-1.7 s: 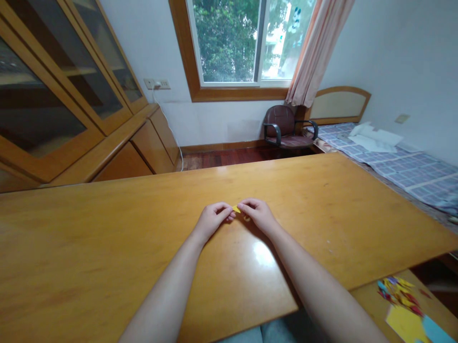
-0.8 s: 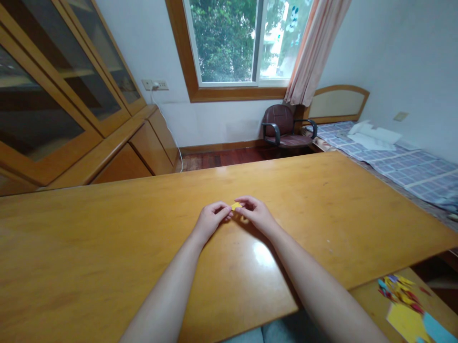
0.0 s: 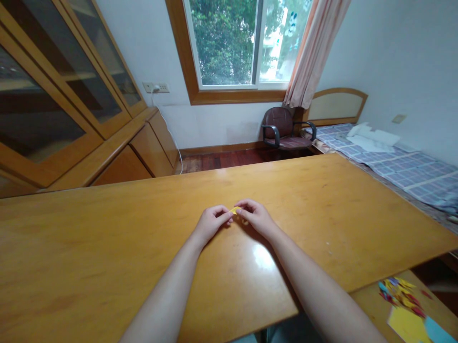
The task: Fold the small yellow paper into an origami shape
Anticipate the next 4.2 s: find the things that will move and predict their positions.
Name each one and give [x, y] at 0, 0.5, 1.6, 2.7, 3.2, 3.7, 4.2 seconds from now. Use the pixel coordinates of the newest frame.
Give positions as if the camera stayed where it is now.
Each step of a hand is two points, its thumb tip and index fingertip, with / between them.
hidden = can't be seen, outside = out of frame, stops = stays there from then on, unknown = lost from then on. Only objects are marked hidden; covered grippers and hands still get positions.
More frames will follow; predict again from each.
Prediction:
left hand: [234, 214]/[231, 220] [232, 213]/[231, 217] [234, 211]/[232, 216] [234, 211]/[233, 217] [229, 206]/[230, 216] [232, 211]/[232, 216] [234, 213]/[234, 220]

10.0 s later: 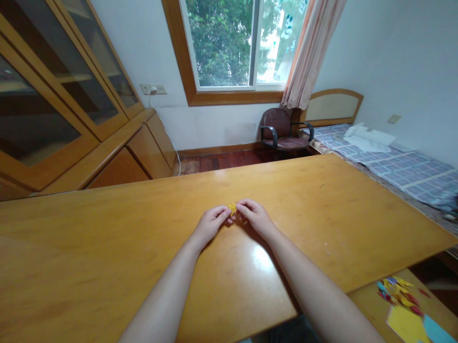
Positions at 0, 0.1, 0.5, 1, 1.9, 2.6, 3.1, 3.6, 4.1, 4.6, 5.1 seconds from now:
left hand: [231, 212]/[233, 218] [230, 211]/[232, 217] [232, 212]/[233, 217] [231, 212]/[230, 207] [230, 211]/[230, 210] [229, 210]/[228, 203] stops

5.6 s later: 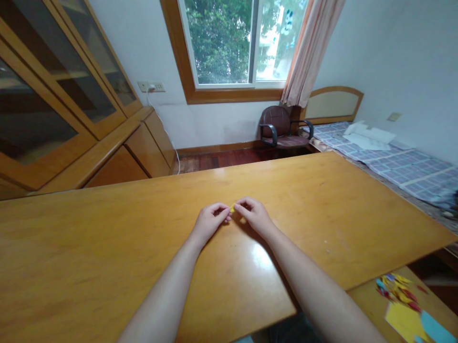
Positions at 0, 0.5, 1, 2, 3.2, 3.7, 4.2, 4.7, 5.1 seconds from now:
right hand: [235, 207]/[235, 209] [237, 205]/[237, 207] [238, 206]/[238, 199] [234, 208]/[236, 210] stops

